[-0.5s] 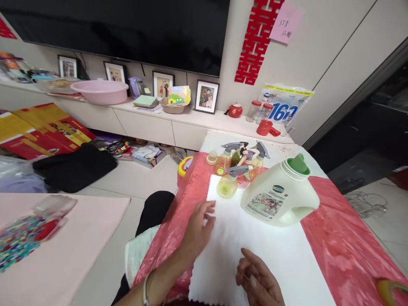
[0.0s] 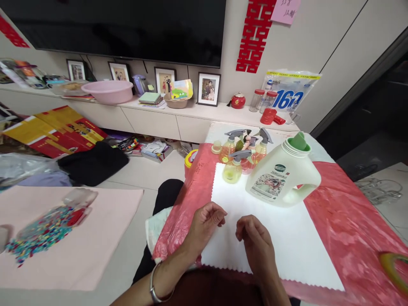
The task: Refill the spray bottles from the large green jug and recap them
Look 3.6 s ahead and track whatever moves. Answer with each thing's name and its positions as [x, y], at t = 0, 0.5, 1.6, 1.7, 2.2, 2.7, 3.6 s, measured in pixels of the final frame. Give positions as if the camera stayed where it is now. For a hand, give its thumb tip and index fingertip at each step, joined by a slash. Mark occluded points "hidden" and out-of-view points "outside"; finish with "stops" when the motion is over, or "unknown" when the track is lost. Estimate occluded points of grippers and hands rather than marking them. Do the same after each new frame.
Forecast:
left hand: [227, 210]/[225, 218] [221, 208]/[219, 237] [218, 208]/[217, 236] [218, 208]/[217, 236] [218, 208]/[217, 236] [219, 209]/[218, 237] [222, 211]/[219, 238]
right hand: [249, 220]/[239, 228] [247, 221]/[242, 246] [238, 216]/[234, 241] [238, 216]/[234, 241] [237, 216]/[233, 241] stops

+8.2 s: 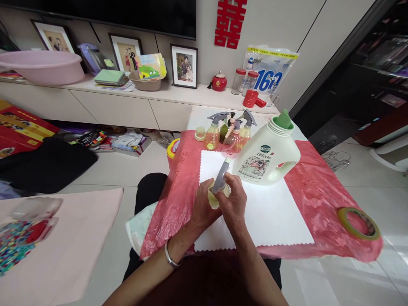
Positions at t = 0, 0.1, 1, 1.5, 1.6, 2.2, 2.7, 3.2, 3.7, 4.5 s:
grey and green spray head with tube: [221, 177] [219, 177] [213, 180] [214, 180] [213, 180] [215, 179] [276, 184] [268, 192] [251, 195] [250, 207]
left hand: [228, 199]/[222, 187] [228, 199]/[221, 185] [226, 199]/[222, 186] [227, 199]/[222, 186] [228, 199]/[223, 187] [226, 199]/[220, 183] [226, 203]/[214, 181] [226, 202]/[210, 179] stops
right hand: [216, 186]/[221, 174] [216, 186]/[223, 173] [217, 188]/[221, 181] [219, 188]/[222, 181] [220, 188]/[220, 181] [218, 187]/[218, 178] [270, 193]/[278, 182] [264, 203]/[265, 201] [252, 211]/[252, 209] [281, 166]/[284, 162]

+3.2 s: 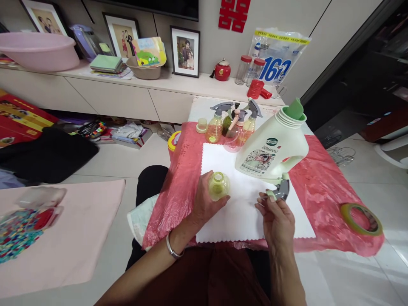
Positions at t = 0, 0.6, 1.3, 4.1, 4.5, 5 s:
grey and green spray head with tube: [280, 189] [258, 191] [257, 202] stops
large pale green jug: [272, 146] [272, 146] [273, 147] [289, 146] stops
right hand: [267, 197]/[267, 195] [254, 206]/[254, 203] [286, 161]/[289, 157] [296, 162]/[309, 159] [294, 163]/[310, 162] [294, 165]/[309, 162]

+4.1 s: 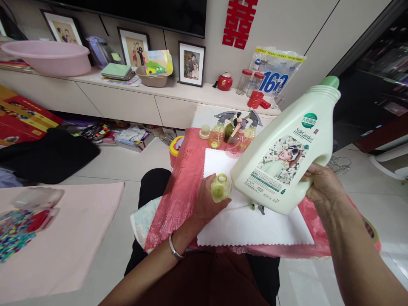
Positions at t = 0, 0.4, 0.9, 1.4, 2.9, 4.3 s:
clear yellow spray bottle body: [221, 188] [220, 188] [219, 187] [221, 177] stops
large pale green jug: [287, 153] [286, 153] [284, 153] [286, 153] [284, 151] [278, 150]
left hand: [228, 199]/[215, 176] [228, 199]/[214, 176] [228, 198]/[213, 175] [230, 189]/[215, 168] [227, 185]/[216, 164] [228, 186]/[216, 164]

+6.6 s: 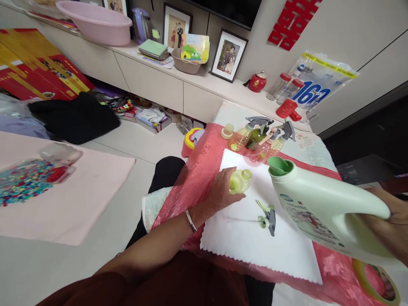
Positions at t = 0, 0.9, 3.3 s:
large pale green jug: [331, 212] [322, 206] hidden
right hand: [357, 211]/[352, 198] [343, 210]/[344, 199] unknown

